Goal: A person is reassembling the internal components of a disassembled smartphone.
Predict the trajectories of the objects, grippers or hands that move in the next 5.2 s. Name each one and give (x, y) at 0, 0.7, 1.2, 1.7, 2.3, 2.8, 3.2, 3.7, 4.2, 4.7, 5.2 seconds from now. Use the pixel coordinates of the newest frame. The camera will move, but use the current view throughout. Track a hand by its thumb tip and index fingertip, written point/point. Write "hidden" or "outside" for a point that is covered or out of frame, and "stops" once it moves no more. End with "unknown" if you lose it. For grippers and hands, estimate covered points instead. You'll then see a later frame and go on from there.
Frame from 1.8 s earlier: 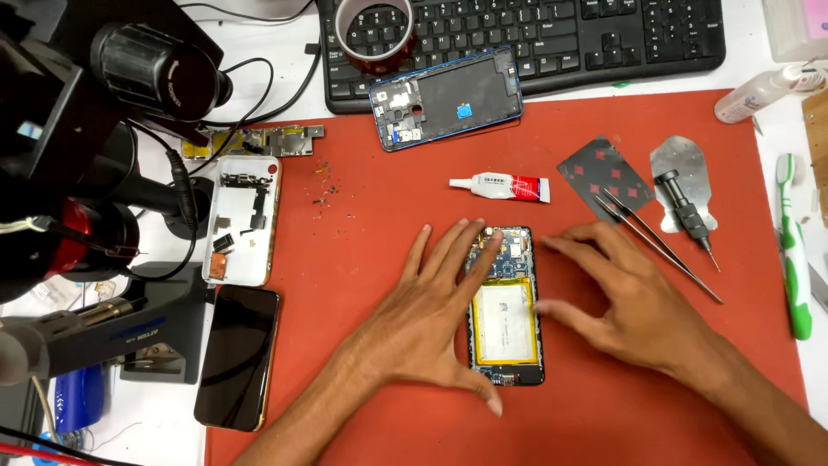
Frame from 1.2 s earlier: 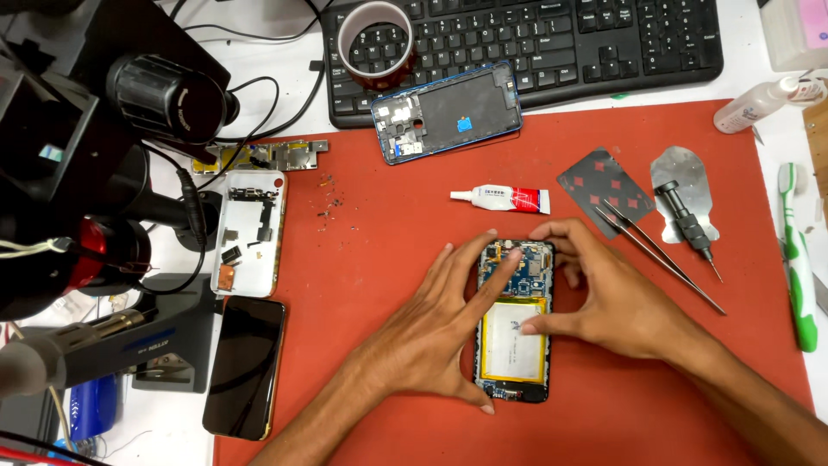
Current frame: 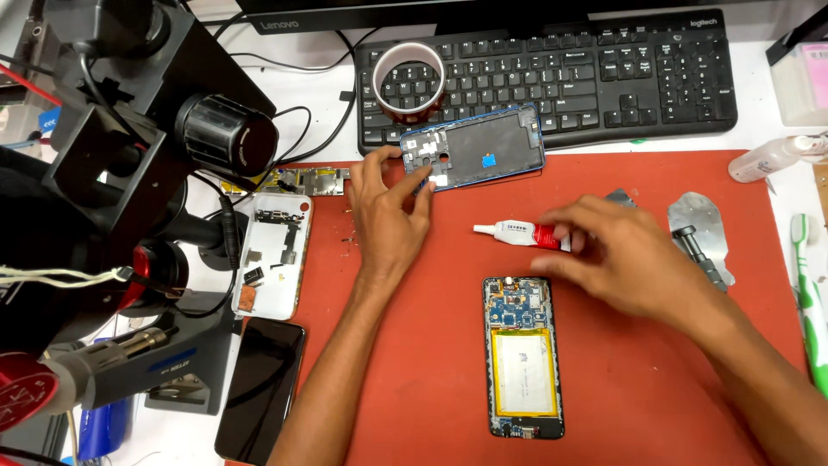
thin black antenna cable: (471, 193) (471, 193) (471, 193) (471, 193) (471, 193) hidden hidden hidden hidden (404, 201) (516, 222)
left hand: (429, 182)/(430, 167) (429, 187)/(425, 187) (387, 171)/(387, 171) (399, 187)/(401, 179) (279, 169)/(344, 151) (284, 165)/(345, 153) (375, 157)/(396, 166) (390, 166)/(403, 181) (281, 167)/(334, 161) (281, 159)/(338, 148) (485, 257)/(494, 251)
right hand: (539, 267)/(540, 227) (543, 159)/(552, 141) (554, 136)/(557, 125) (556, 138)/(563, 135) (514, 156)/(518, 151) (468, 195)/(479, 203) (466, 195)/(472, 189) (463, 158)/(467, 164) (373, 252)/(377, 214) (387, 230)/(392, 204) (503, 177)/(483, 180)

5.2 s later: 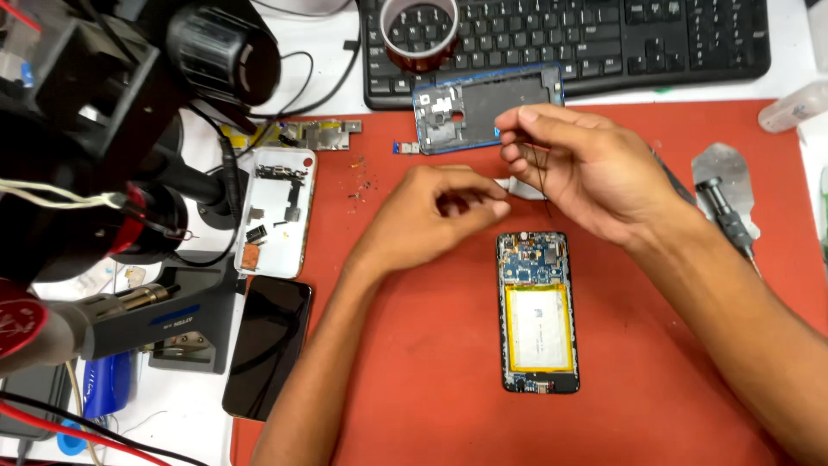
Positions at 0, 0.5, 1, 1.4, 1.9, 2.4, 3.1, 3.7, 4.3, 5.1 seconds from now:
thin black antenna cable: (538, 168) (592, 196) (557, 273) (541, 319) (540, 334) (522, 332) (509, 330) (510, 330) (526, 310) (513, 313)
left hand: (504, 207)/(512, 202) (573, 256)/(572, 257) (526, 302)/(533, 309) (510, 344)/(514, 346) (505, 368)/(516, 362) (498, 344)/(493, 338) (475, 351)/(474, 356) (502, 395)/(511, 373) (502, 423)/(511, 374) (509, 292)/(508, 279)
right hand: (525, 119)/(503, 124) (603, 147)/(570, 142) (580, 260)/(566, 247) (574, 311)/(561, 299) (565, 299)/(551, 305) (523, 313)/(516, 312) (540, 294)/(498, 307) (540, 300)/(502, 309) (550, 277)/(544, 264) (522, 289)/(510, 267)

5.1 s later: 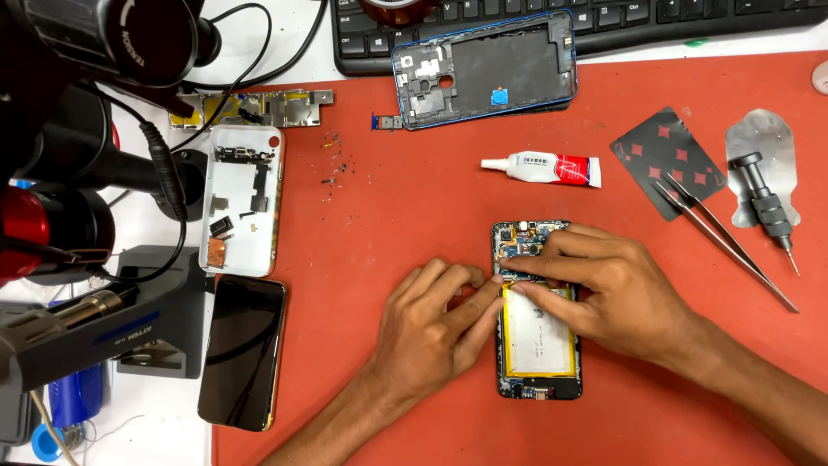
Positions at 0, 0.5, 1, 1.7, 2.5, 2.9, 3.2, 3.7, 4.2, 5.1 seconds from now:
thin black antenna cable: (507, 317) (508, 317) (505, 319) (504, 318) (505, 296) (506, 294) (507, 293) (501, 294) (500, 301) (500, 301)
left hand: (503, 293)/(501, 279) (502, 294)/(504, 278) (503, 296)/(498, 281) (505, 303)/(501, 285) (503, 313)/(503, 278) (502, 310)/(503, 277) (506, 313)/(503, 275) (498, 271)/(511, 260) (503, 265)/(508, 267) (500, 258)/(504, 264)
right hand: (518, 287)/(505, 262) (516, 285)/(505, 265) (516, 287)/(504, 269) (516, 293)/(507, 272) (523, 282)/(516, 256) (525, 280)/(518, 258) (524, 280)/(519, 258) (522, 277)/(514, 258) (522, 278)/(534, 271) (523, 278)/(533, 276)

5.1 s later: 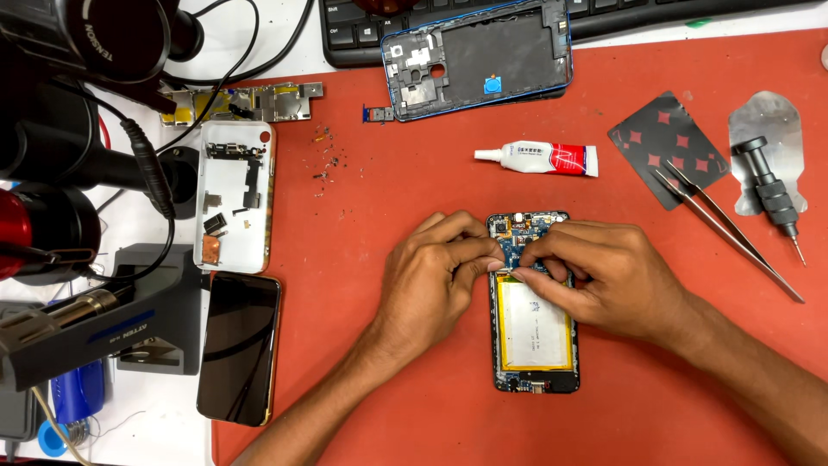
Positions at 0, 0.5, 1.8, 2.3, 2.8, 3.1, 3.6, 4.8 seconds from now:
thin black antenna cable: (495, 295) (491, 293) (486, 369) (472, 367) hidden hidden hidden (514, 316)
left hand: (496, 252)/(499, 258) (483, 254)/(495, 249) (478, 267)/(478, 281) (481, 259)/(483, 257) (487, 276)/(492, 271) (487, 283)/(496, 286) (487, 294)/(493, 295) (505, 299)/(512, 296)
right hand: (518, 272)/(529, 269) (519, 269)/(526, 265) (524, 272)/(533, 272) (526, 270)/(528, 265) (503, 307)/(499, 314) (517, 348)/(500, 318) (501, 345)/(506, 340) (520, 335)/(516, 299)

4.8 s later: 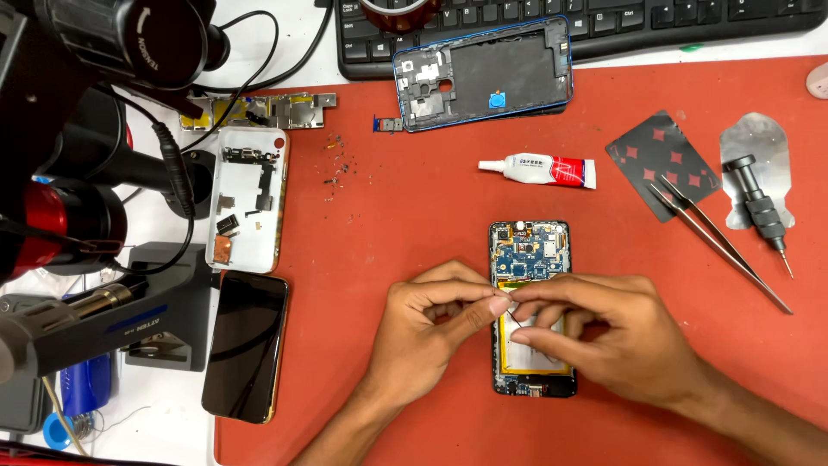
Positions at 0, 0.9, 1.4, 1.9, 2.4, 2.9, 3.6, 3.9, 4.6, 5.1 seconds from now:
thin black antenna cable: (514, 318) (506, 287) (507, 287) (506, 289) (506, 289) (505, 289) (505, 291) (503, 292) (495, 296) (488, 299)
left hand: (506, 302)/(512, 299) (472, 273)/(484, 262) (474, 275)/(490, 260) (475, 276)/(489, 261) (471, 272)/(494, 263) (473, 272)/(494, 263) (468, 283)/(499, 266) (468, 281)/(498, 268) (449, 281)/(494, 264) (466, 274)/(492, 263)
right hand: (519, 337)/(516, 302) (518, 301)/(539, 319) (518, 298)/(537, 318) (519, 304)/(538, 318) (518, 301)/(540, 318) (521, 307)/(537, 318) (518, 309)/(529, 316) (513, 308)/(523, 315) (498, 316)/(512, 331) (480, 309)/(502, 329)

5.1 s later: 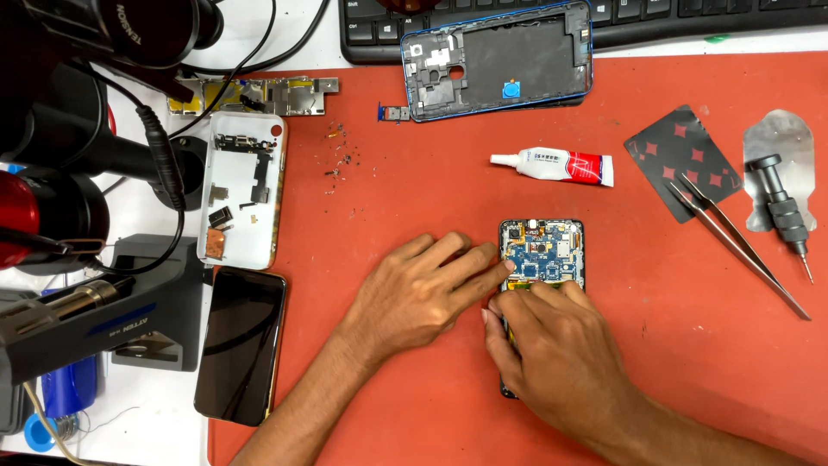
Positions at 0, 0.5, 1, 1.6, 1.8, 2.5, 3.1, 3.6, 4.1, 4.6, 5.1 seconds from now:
thin black antenna cable: (499, 302) (504, 309) (504, 315) (502, 326) (503, 328) (505, 332) (508, 332) (508, 325) (509, 319) (508, 329) (507, 330)
left hand: (477, 275)/(505, 264) (456, 275)/(507, 263) (456, 299)/(499, 289) (479, 309)/(507, 294) (458, 294)/(500, 290) (499, 276)/(487, 272) (497, 282)/(493, 275) (501, 311)/(494, 297) (501, 353)/(490, 340) (500, 378)/(493, 370) (505, 403)/(506, 391)
right hand: (490, 311)/(512, 332) (498, 332)/(526, 355) (512, 335)/(532, 349) (536, 295)/(545, 295) (521, 299)/(525, 294) (554, 259)/(545, 210) (550, 263)/(544, 205) (553, 269)/(553, 196) (552, 269)/(556, 194) (552, 270)/(553, 195) (564, 248)/(565, 211)

